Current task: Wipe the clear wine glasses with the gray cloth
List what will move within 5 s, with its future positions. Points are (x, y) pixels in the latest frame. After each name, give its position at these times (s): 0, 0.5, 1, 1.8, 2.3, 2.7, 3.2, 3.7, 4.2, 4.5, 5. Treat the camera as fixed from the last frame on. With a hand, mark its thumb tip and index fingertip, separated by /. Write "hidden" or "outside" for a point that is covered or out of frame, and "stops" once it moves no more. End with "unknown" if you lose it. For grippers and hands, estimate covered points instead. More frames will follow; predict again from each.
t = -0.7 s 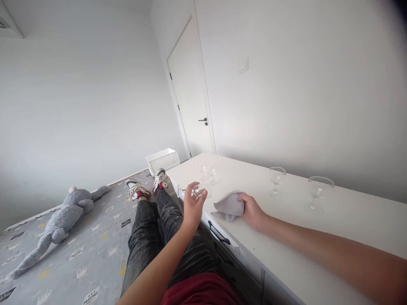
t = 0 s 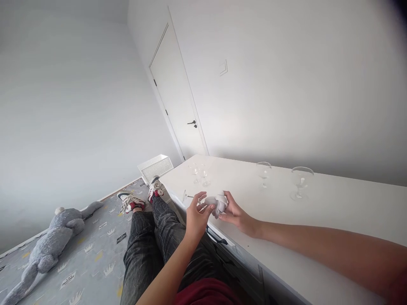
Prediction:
gray cloth: (217, 203) (218, 205) (219, 207) (224, 196) (221, 200) (223, 202) (224, 195) (223, 201) (221, 196) (224, 202) (224, 197)
clear wine glass: (202, 200) (205, 202) (208, 202) (211, 200) (213, 202) (214, 202) (211, 204) (216, 204) (210, 192) (215, 198) (219, 202)
left hand: (215, 205)/(208, 194) (215, 200)/(208, 197) (219, 202)/(211, 197) (218, 201)/(213, 197) (217, 205)/(211, 204) (216, 207)/(211, 203) (207, 210)/(207, 208) (215, 213)/(216, 209) (214, 196)/(216, 210) (218, 211)/(217, 221) (223, 208)/(223, 221)
right hand: (219, 213)/(215, 195) (220, 212)/(213, 186) (223, 218)/(209, 194) (222, 194)/(222, 186) (223, 194)/(217, 188) (225, 188)/(217, 188) (221, 203)/(215, 193) (220, 193)/(219, 198) (217, 204)/(214, 184) (221, 213)/(211, 204) (230, 183)/(223, 188)

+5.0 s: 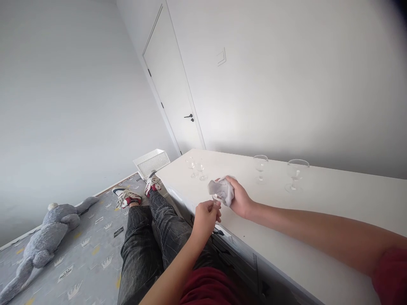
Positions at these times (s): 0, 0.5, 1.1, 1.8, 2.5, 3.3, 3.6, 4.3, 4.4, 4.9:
gray cloth: (221, 190) (217, 199) (218, 198) (213, 201) (222, 190) (223, 194) (220, 197) (218, 210) (217, 210) hidden
clear wine glass: (216, 195) (207, 188) (206, 189) (205, 191) (200, 184) (206, 189) (198, 186) (210, 193) (210, 192) (239, 178)
left hand: (220, 201)/(220, 214) (210, 196)/(215, 207) (212, 192)/(205, 192) (208, 184)/(206, 181) (204, 180)/(195, 175) (216, 197)/(206, 180) (208, 188)/(196, 177) (221, 196)/(210, 183) (221, 196)/(210, 181) (213, 204)/(214, 195)
right hand: (227, 176)/(220, 181) (219, 187)/(219, 203) (216, 189)/(213, 199) (212, 199)/(211, 206) (225, 181)/(221, 188) (223, 181)/(218, 189) (224, 201)/(214, 195) (225, 221)/(218, 213) (226, 221)/(219, 212) (242, 209)/(239, 207)

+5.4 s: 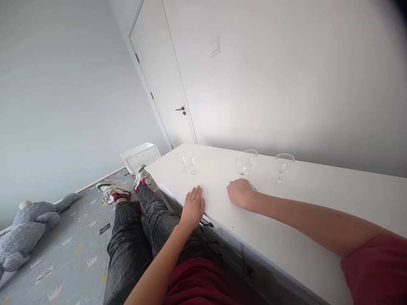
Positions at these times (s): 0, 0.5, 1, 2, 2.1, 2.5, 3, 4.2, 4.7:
gray cloth: hidden hidden (207, 206) (206, 193) (205, 192) (208, 189) (208, 186) (206, 188) (209, 182)
clear wine glass: (193, 164) (193, 164) (193, 164) (189, 180) (188, 177) (200, 183) (204, 186) (203, 191) (204, 182)
left hand: (202, 199)/(204, 189) (202, 199)/(203, 189) (200, 180)/(197, 173) (196, 176)/(191, 177) (195, 177)/(189, 178) (197, 182)/(197, 181) (200, 192)/(197, 192) (205, 194)/(200, 197) (200, 189)/(196, 189)
right hand: (241, 199)/(239, 197) (230, 203)/(227, 202) (211, 207)/(209, 205) (210, 187)/(208, 180) (209, 184)/(208, 180) (212, 176)/(213, 174) (210, 180)/(211, 181) (208, 181)/(205, 184) (210, 177)/(207, 184)

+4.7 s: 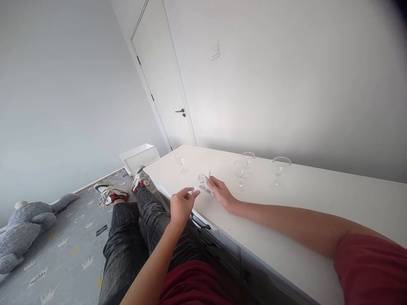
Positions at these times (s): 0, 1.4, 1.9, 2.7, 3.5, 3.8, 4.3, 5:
gray cloth: (207, 184) (206, 193) (205, 191) (211, 184) (204, 193) (206, 198) (199, 189) (202, 210)
clear wine glass: (201, 184) (198, 194) (198, 194) (204, 188) (201, 197) (198, 187) (197, 189) (191, 191)
left hand: (198, 190)/(194, 191) (197, 194)/(192, 205) (197, 193)/(193, 201) (197, 192)/(196, 194) (204, 204)/(203, 208) (195, 188)/(195, 190) (202, 189)/(204, 197) (193, 185)/(195, 179)
right hand: (208, 178)/(205, 185) (203, 204)/(198, 187) (204, 192)/(201, 183) (213, 176)/(206, 174) (202, 193)/(201, 196) (208, 178)/(200, 186) (203, 184)/(203, 190) (198, 201)/(201, 203)

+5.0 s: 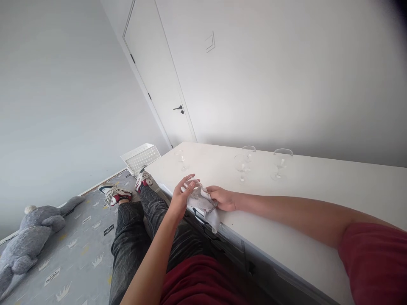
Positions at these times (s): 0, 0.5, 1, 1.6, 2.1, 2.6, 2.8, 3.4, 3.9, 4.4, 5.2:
gray cloth: (205, 206) (205, 202) (206, 190) (210, 193) (205, 195) (204, 200) (202, 202) (203, 204) (202, 191) (207, 193) (211, 188)
clear wine glass: (193, 188) (193, 186) (192, 184) (183, 184) (185, 185) (189, 187) (189, 186) (190, 186) (191, 189) (191, 190) (194, 188)
left hand: (194, 182)/(196, 175) (193, 178)/(191, 171) (195, 182)/(188, 173) (187, 182)/(180, 175) (189, 182)/(181, 175) (193, 184)/(189, 176) (193, 183)/(189, 176) (196, 182)/(191, 175) (199, 193)/(187, 181) (197, 189)/(187, 179) (199, 186)/(189, 178)
right hand: (199, 198)/(203, 199) (200, 192)/(198, 192) (210, 173)/(207, 175) (214, 186)/(203, 177) (214, 198)/(212, 194) (201, 187)/(200, 195) (201, 203)/(201, 200) (200, 193)/(202, 198) (211, 175)/(203, 182) (209, 178)/(206, 188) (210, 177)/(210, 181)

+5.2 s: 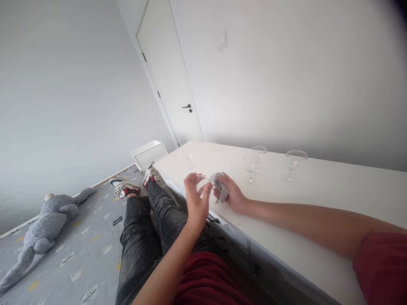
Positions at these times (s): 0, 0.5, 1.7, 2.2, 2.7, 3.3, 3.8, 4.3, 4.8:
gray cloth: (219, 187) (221, 201) hidden (296, 226) (324, 216) (310, 223) (245, 216) (249, 203) (238, 201)
clear wine glass: (203, 186) (211, 194) (206, 185) (246, 187) (282, 174) stops
clear wine glass: (190, 156) (190, 156) (190, 156) (190, 156) (190, 156) (190, 156) (190, 156) (201, 162) (205, 194)
left hand: (208, 184)/(198, 176) (224, 200)/(215, 182) (215, 183)/(204, 172) (259, 201)/(243, 175) (187, 170)/(187, 172) (176, 162)/(179, 162) (182, 155)/(185, 156) (198, 159)/(200, 158) (219, 197)/(212, 187)
right hand: (219, 176)/(218, 180) (212, 182)/(213, 191) (229, 220)/(209, 202) (270, 234)/(243, 209) (277, 212)/(268, 193) (278, 219)/(263, 212) (249, 226)/(235, 212) (248, 192)/(239, 189) (241, 195)/(249, 200)

